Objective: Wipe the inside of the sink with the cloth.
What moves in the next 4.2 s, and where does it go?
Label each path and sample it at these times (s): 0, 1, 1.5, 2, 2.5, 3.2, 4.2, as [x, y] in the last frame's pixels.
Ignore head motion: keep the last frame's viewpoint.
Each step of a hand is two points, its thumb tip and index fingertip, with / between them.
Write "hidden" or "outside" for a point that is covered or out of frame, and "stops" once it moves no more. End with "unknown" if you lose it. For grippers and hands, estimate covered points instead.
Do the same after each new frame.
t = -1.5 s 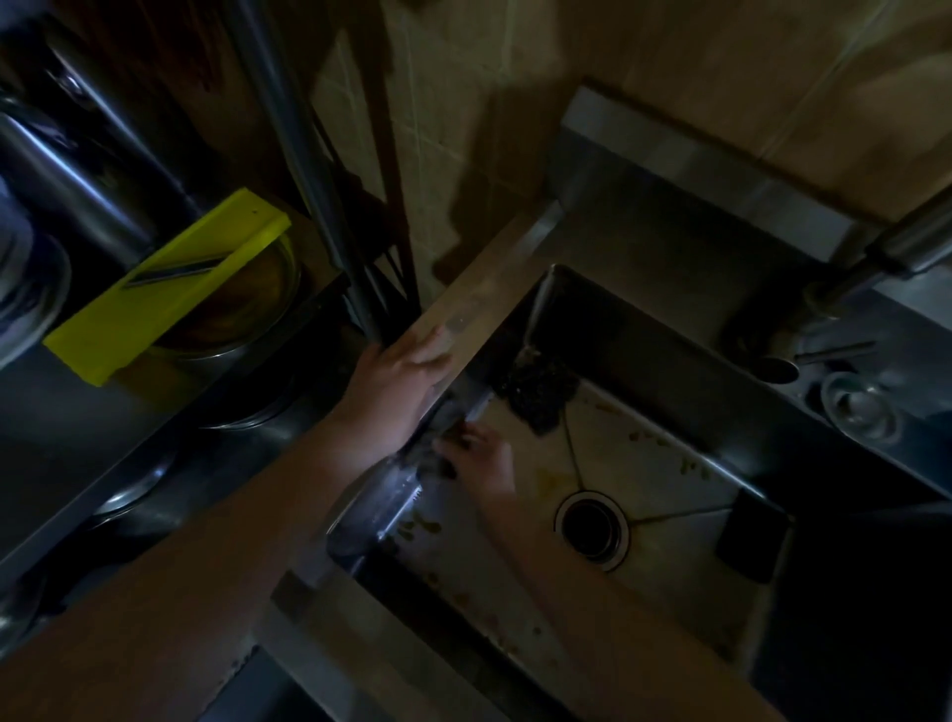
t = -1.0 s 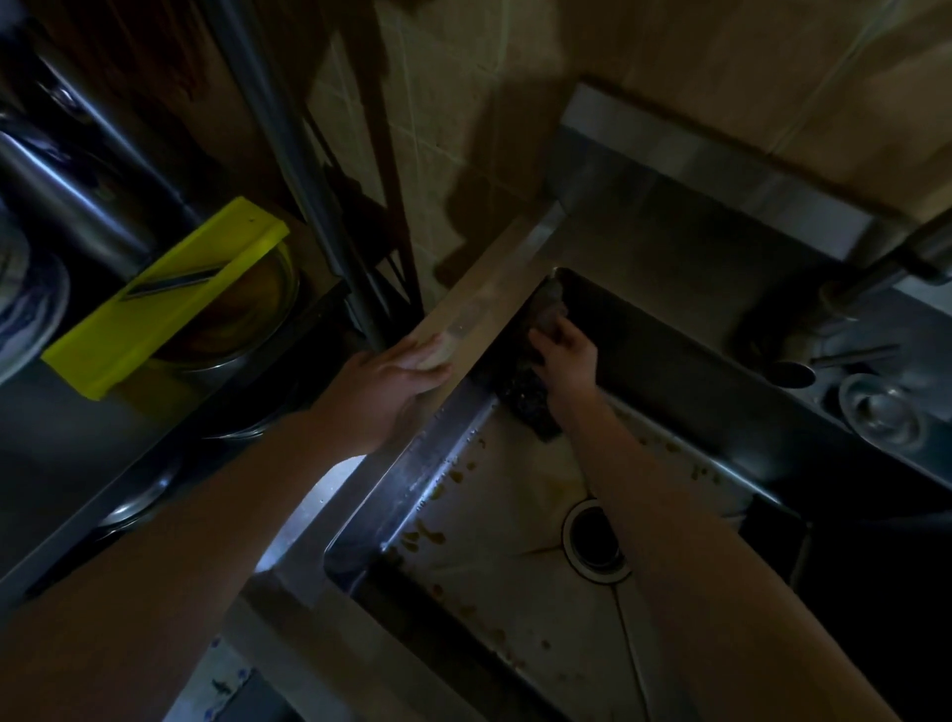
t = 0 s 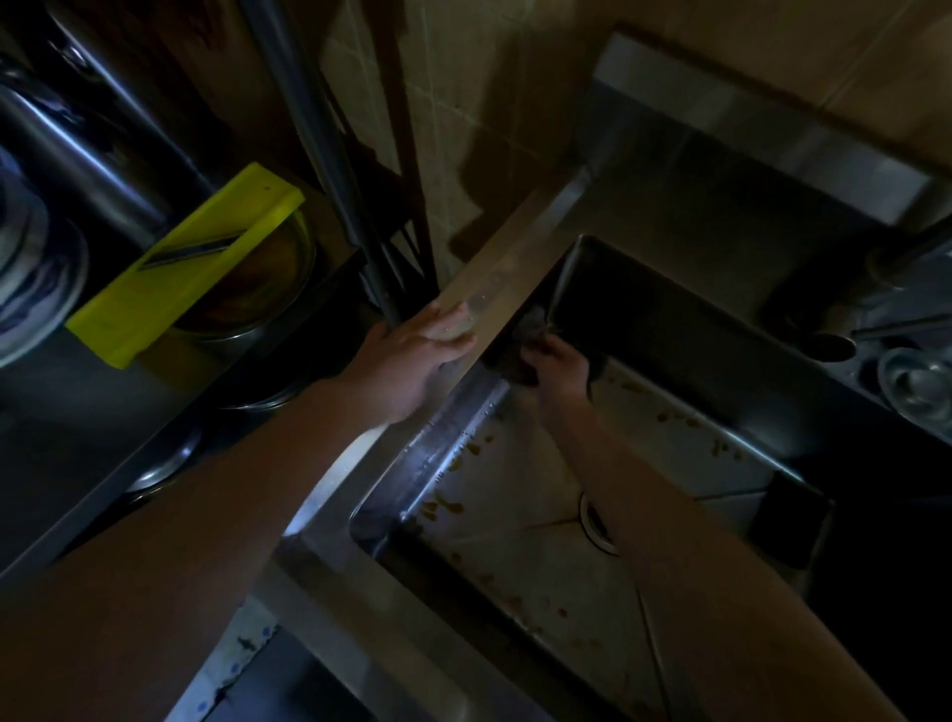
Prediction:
dark cleaning cloth: [525, 342] [392, 516] [512, 623] outside [458, 586] outside outside
left hand: [421, 363]/[475, 329] [359, 494]/[379, 448] [416, 579]/[441, 539] [464, 591]/[491, 565] [408, 584]/[414, 560] [420, 634]/[431, 606] [504, 703]/[498, 657]
right hand: [518, 358]/[523, 339] [414, 537]/[406, 530] [523, 643]/[510, 649] outside [478, 597]/[455, 567] outside outside

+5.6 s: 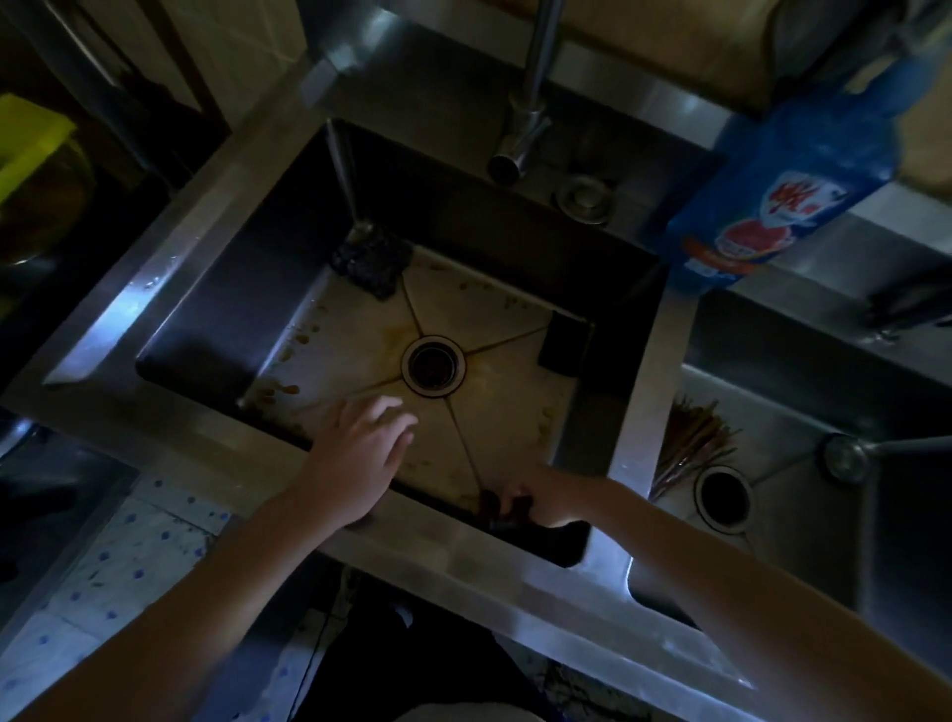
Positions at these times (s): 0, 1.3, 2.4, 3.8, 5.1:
dark cleaning cloth: [503, 511] [560, 425] [599, 328] [549, 249] [590, 253]
left hand: [407, 434]/[414, 421] [430, 400]/[432, 386] [407, 340]/[415, 335] [312, 191]/[327, 157] [280, 184]/[316, 159]
right hand: [538, 501]/[501, 512] [574, 418]/[575, 420] [611, 351]/[594, 342] [548, 244]/[554, 239] [579, 248]/[575, 254]

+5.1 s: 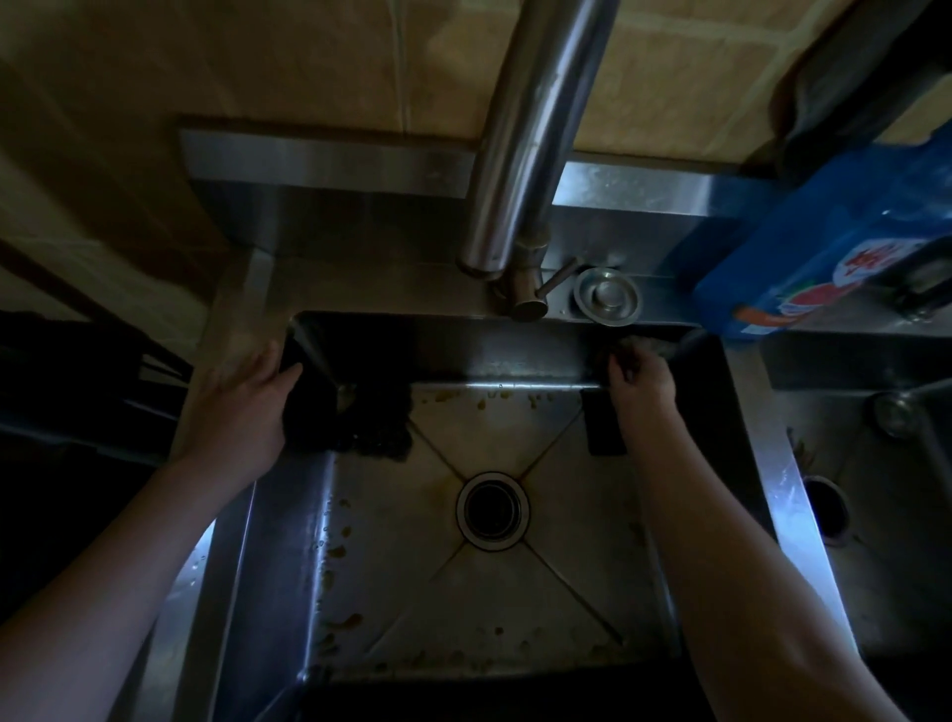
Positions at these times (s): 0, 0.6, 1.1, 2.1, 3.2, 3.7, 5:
dark cleaning cloth: [637, 351] [396, 348] [380, 361] [553, 378] [591, 375] [534, 381] [548, 390]
left hand: [264, 420]/[292, 367] [270, 416]/[298, 366] [276, 410]/[299, 366] [331, 428]/[343, 378] [286, 451]/[292, 401] [264, 456]/[295, 402] [257, 464]/[293, 413]
right hand: [624, 351]/[617, 354] [395, 338]/[417, 335] [410, 355]/[406, 360] [563, 371]/[564, 366] [588, 376]/[582, 383] [538, 381]/[533, 387] [539, 407]/[542, 387]

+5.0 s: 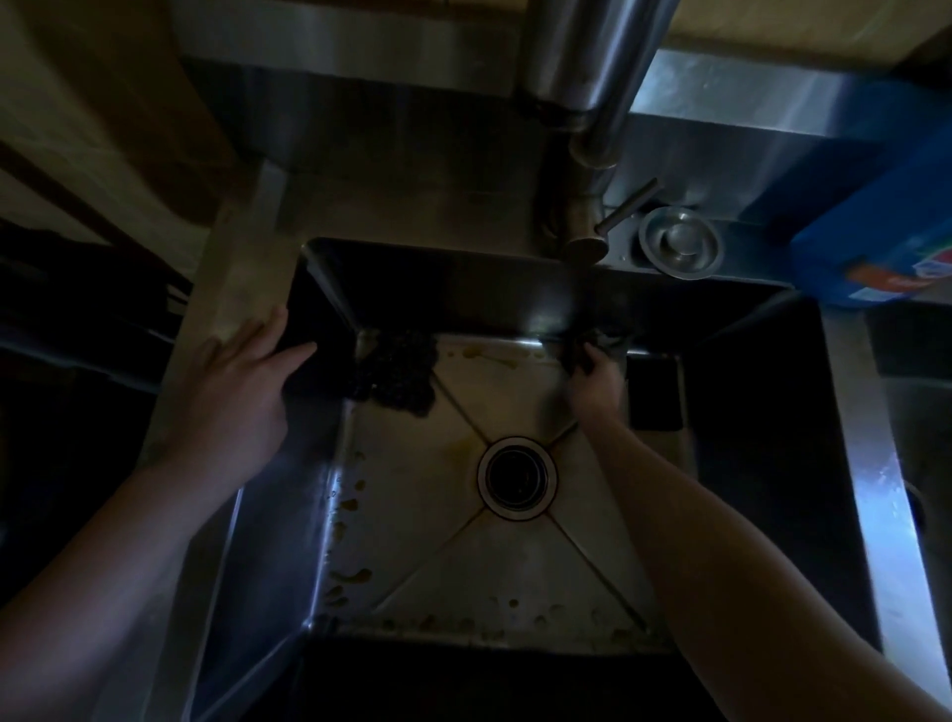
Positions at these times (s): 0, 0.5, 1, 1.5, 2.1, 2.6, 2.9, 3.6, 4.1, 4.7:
dark cleaning cloth: [589, 353] [474, 356] [579, 365] [482, 370] [497, 355] [498, 417] [573, 380] [582, 391] [513, 429] [571, 411]
left hand: [260, 408]/[302, 355] [271, 392]/[310, 337] [271, 396]/[309, 338] [265, 406]/[306, 350] [272, 400]/[307, 344] [269, 401]/[307, 349] [267, 403]/[305, 349] [330, 438]/[352, 385] [299, 470]/[300, 408] [304, 463]/[304, 416]
right hand: [577, 372]/[582, 350] [456, 385]/[445, 346] [573, 396]/[574, 352] [498, 401]/[466, 371] [506, 382]/[489, 347] [523, 452]/[485, 434] [581, 406]/[566, 382] [582, 409]/[577, 384] [538, 464]/[511, 445] [582, 437]/[567, 410]

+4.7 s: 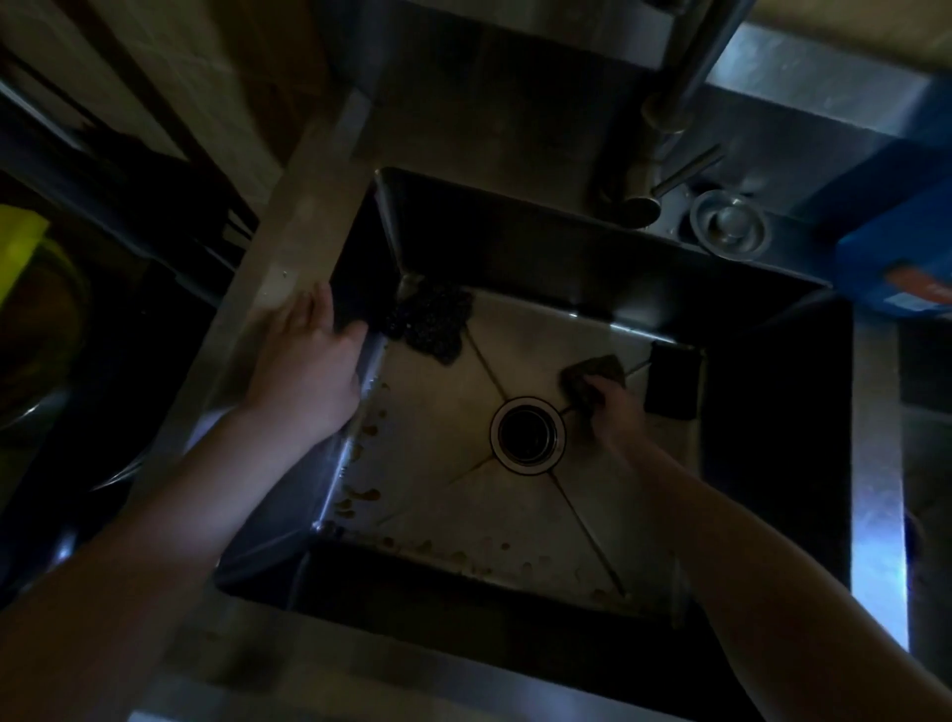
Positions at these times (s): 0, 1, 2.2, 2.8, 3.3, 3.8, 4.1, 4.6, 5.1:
dark cleaning cloth: [591, 381] [478, 380] [379, 387] [402, 346] [359, 454] [404, 467] [337, 472] [428, 546] [410, 528]
left hand: [347, 364]/[353, 324] [300, 409]/[306, 353] [278, 440]/[274, 367] [274, 435]/[269, 362] [269, 447]/[274, 372] [237, 504]/[236, 430] [238, 497]/[239, 425] [244, 509]/[241, 434] [243, 498]/[242, 427]
right hand: [597, 406]/[587, 380] [498, 401]/[473, 382] [386, 409]/[370, 397] [410, 360]/[402, 332] [383, 485]/[374, 462] [427, 482]/[407, 462] [365, 496]/[351, 480] [449, 559]/[428, 560] [437, 558]/[406, 557]

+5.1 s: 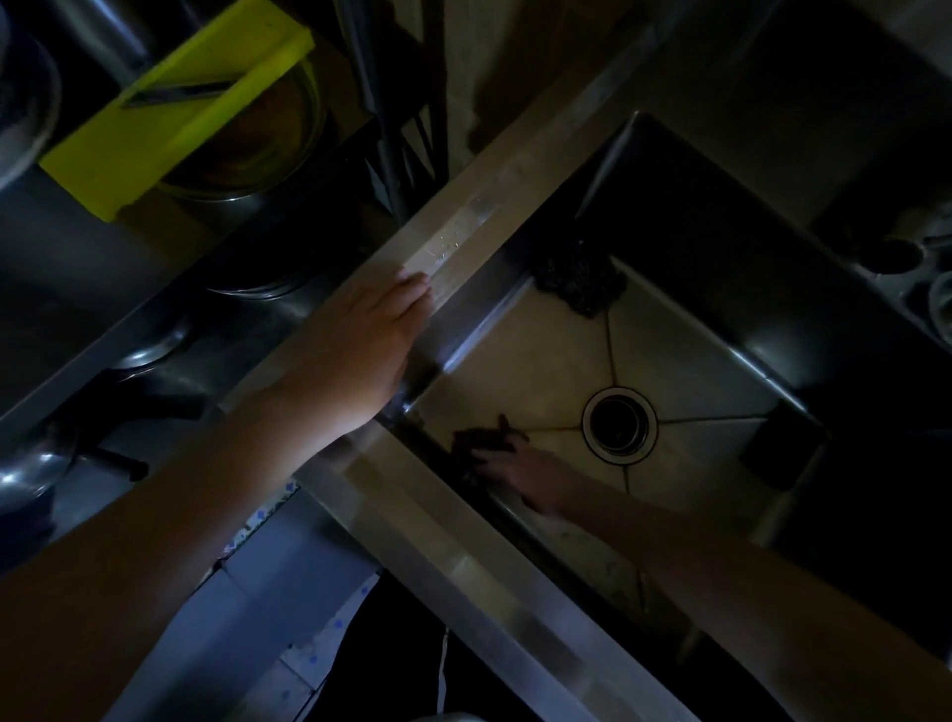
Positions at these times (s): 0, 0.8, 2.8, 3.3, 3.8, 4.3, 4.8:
dark cleaning cloth: [483, 451] [550, 428] hidden hidden [705, 581] [733, 548] [743, 515]
left hand: [407, 344]/[432, 285] [411, 343]/[438, 280] [502, 545]/[483, 486] [517, 538]/[493, 474] [509, 538]/[492, 480] [530, 512]/[532, 450] [527, 465]/[543, 412]
right hand: [497, 488]/[468, 474] [575, 450]/[539, 434] unknown

